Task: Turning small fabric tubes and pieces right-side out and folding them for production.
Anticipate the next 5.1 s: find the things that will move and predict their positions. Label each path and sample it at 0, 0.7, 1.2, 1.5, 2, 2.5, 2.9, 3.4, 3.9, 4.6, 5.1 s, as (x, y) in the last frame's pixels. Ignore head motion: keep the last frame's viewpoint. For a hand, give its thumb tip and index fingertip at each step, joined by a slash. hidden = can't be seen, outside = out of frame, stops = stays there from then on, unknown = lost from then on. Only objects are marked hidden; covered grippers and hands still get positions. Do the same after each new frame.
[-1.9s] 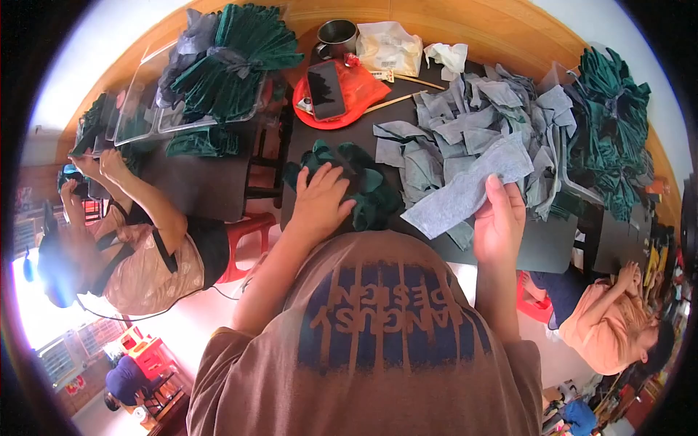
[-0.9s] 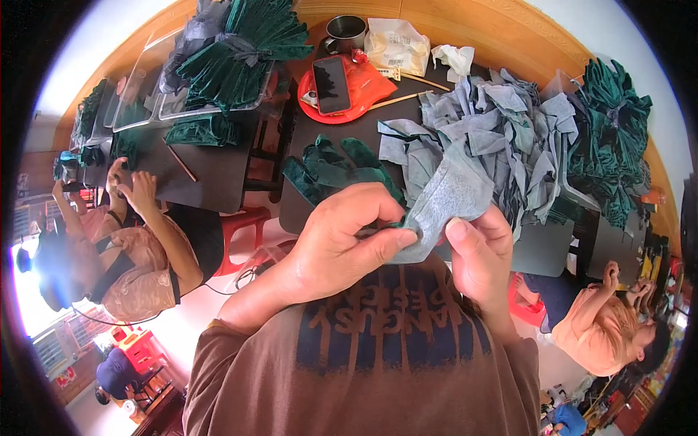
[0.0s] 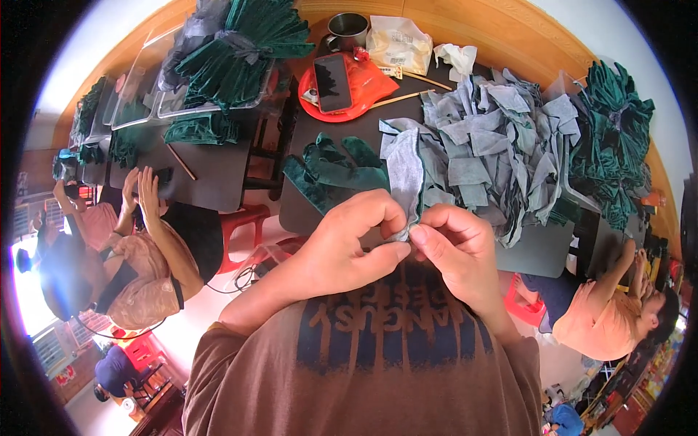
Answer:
grey and green velvet fabric tube: (406, 185) (418, 177) (439, 177) (443, 177) (400, 174) (412, 167) (429, 189) (426, 195) (416, 165) (433, 186) (419, 177)
left hand: (399, 248)/(391, 234) (392, 239)/(410, 223) (408, 250)/(426, 212) (412, 236)/(428, 205) (407, 209)/(411, 211) (403, 239)/(403, 192) (405, 259)/(425, 204) (409, 271)/(431, 205) (415, 255)/(424, 196) (412, 223)/(413, 241) (394, 191)/(426, 177)
right hand: (415, 235)/(412, 234) (419, 223)/(429, 222) (429, 211)/(440, 212) (430, 207)/(444, 209) (431, 199)/(412, 186) (404, 209)/(396, 211) (391, 239)/(397, 240) (453, 201)/(426, 182) (399, 219)/(374, 188) (447, 184)/(420, 160) (402, 184)/(383, 171)

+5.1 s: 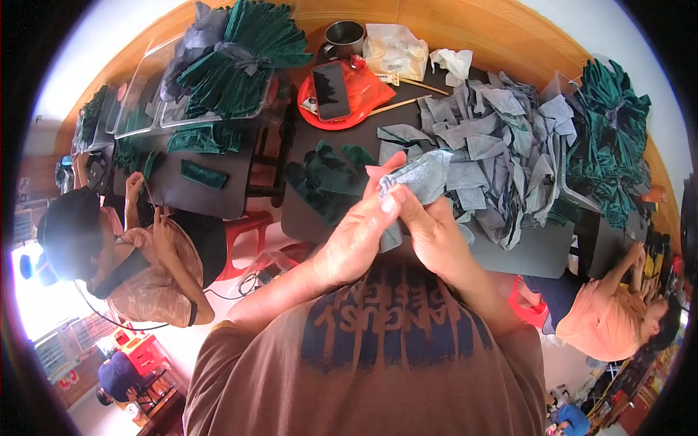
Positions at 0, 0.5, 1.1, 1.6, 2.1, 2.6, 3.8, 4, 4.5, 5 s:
grey and green velvet fabric tube: (414, 183) (412, 185) (397, 200) (403, 219) (397, 242) (396, 234) (401, 242) (397, 246) (407, 246) (432, 240)
left hand: (390, 197)/(422, 183) (387, 191)/(396, 158) (390, 193)/(400, 169) (411, 252)/(425, 232) (404, 268)/(412, 254) (393, 241)/(401, 227) (392, 226)/(380, 187) (401, 228)/(401, 220) (376, 207)/(378, 212) (385, 218)/(376, 194)
right hand: (398, 190)/(380, 178) (424, 179)/(400, 172) (387, 222)/(379, 189) (396, 231)/(385, 187) (416, 236)/(406, 223) (413, 242)/(417, 230) (408, 233)/(423, 216) (412, 233)/(422, 214) (426, 246)/(435, 232) (431, 218)/(419, 218)

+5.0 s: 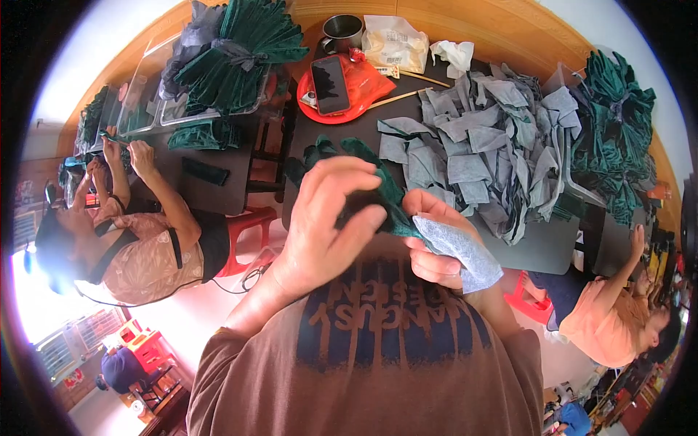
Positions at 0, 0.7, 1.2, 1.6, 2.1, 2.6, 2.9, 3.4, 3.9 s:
grey and green velvet fabric tube: (431, 234) (449, 192) (453, 187) (432, 164) (416, 180) (428, 191) (407, 187) (419, 194) (389, 216)
left hand: (381, 211)/(372, 187) (392, 224)/(397, 213) (396, 239)/(428, 209) (390, 234)/(414, 191) (399, 245)/(425, 197) (419, 276)/(440, 215) (390, 219)/(416, 198) (398, 212)/(423, 218) (397, 229)/(417, 214)
right hand: (430, 212)/(417, 212) (445, 198)/(421, 190) (463, 198)/(438, 167) (405, 219)/(419, 217) (386, 249)/(390, 234) (437, 184)/(403, 170) (400, 204)/(372, 190) (423, 198)/(391, 171) (418, 230)/(400, 190)

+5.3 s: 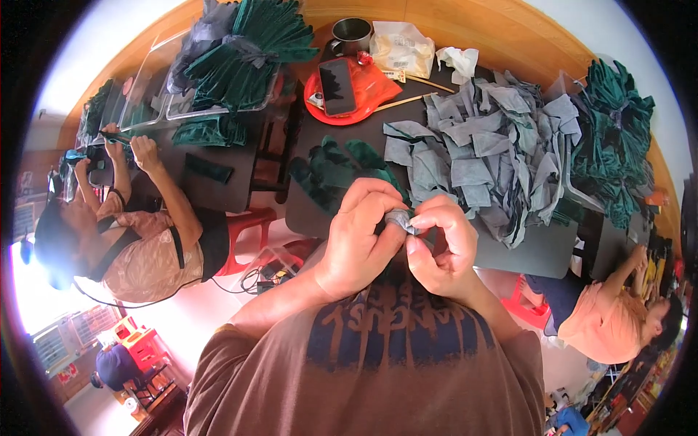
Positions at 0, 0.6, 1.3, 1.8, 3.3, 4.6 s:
grey and green velvet fabric tube: (399, 221) (406, 223) (403, 232) (417, 238) (415, 213) (399, 226)
left hand: (393, 220)/(400, 208) (398, 238)/(406, 217) (405, 230)/(397, 209) (394, 227)/(417, 218) (353, 201)/(361, 190) (401, 240)/(406, 196)
right hand: (412, 235)/(418, 222) (413, 229)/(422, 215) (417, 240)/(424, 232) (424, 238)/(434, 233) (469, 219)/(452, 213) (407, 230)/(413, 217)

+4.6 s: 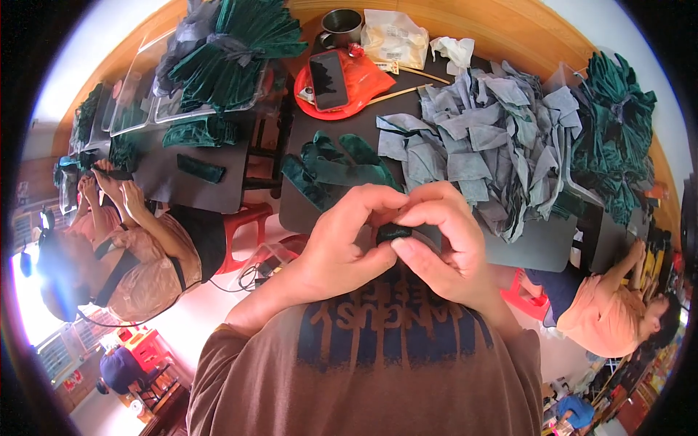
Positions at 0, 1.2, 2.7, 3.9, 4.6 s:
grey and green velvet fabric tube: (394, 232) (411, 213) (343, 158) stops
grey and green velvet fabric tube: hidden hidden (438, 216) (427, 226) (383, 192)
left hand: (397, 243)/(400, 199) (393, 225)/(390, 217) (364, 184)/(361, 167) (406, 219)/(421, 231) (384, 196)/(396, 188)
right hand: (403, 235)/(408, 222) (409, 236)/(423, 227) (451, 217)/(458, 209) (451, 245)/(448, 230) (433, 218)/(416, 226)

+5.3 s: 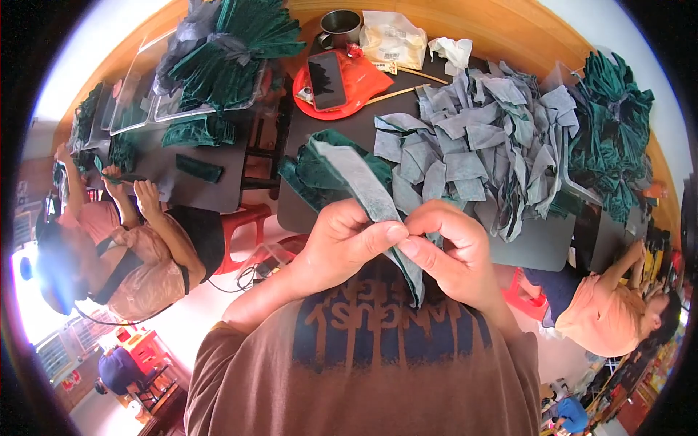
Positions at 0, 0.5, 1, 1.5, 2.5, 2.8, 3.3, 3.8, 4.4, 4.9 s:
grey and green velvet fabric tube: (376, 207) (401, 213) (409, 213) (414, 217) (412, 195) (401, 188) (428, 204) (437, 206) (459, 186) (435, 184)
left hand: (394, 230)/(404, 225) (394, 236)/(398, 244) (398, 236)/(390, 235) (400, 238)/(392, 232) (402, 242)/(410, 226) (407, 227)/(418, 209) (390, 256)/(423, 196) (421, 279)/(434, 202) (432, 272)/(431, 227) (416, 235)/(424, 179)
right hand: (404, 247)/(408, 239) (426, 233)/(422, 237) (413, 239)/(425, 233) (425, 234)/(431, 243) (430, 220)/(441, 223) (433, 203)/(417, 212) (410, 229)/(431, 233) (400, 251)/(423, 248) (470, 181)/(427, 161) (409, 195)/(382, 165)

